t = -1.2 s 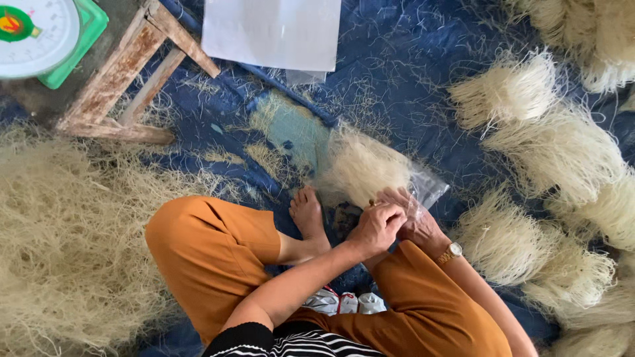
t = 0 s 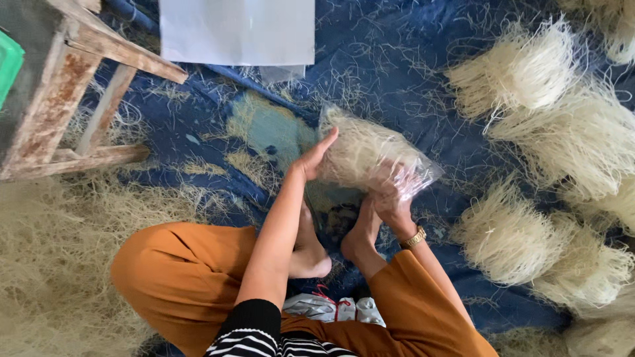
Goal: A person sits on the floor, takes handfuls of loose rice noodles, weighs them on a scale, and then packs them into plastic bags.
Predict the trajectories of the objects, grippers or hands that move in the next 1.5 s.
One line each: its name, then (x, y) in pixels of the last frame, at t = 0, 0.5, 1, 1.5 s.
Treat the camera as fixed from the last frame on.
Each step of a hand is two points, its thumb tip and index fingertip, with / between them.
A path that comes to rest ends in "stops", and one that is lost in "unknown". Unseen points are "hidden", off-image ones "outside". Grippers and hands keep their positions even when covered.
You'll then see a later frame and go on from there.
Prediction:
left hand: (344, 132)/(348, 143) (358, 143)/(350, 144) (352, 156)/(345, 155) (340, 151)/(315, 134)
right hand: (369, 191)/(377, 174) (367, 189)/(358, 174) (369, 204)/(362, 188) (369, 200)/(364, 191)

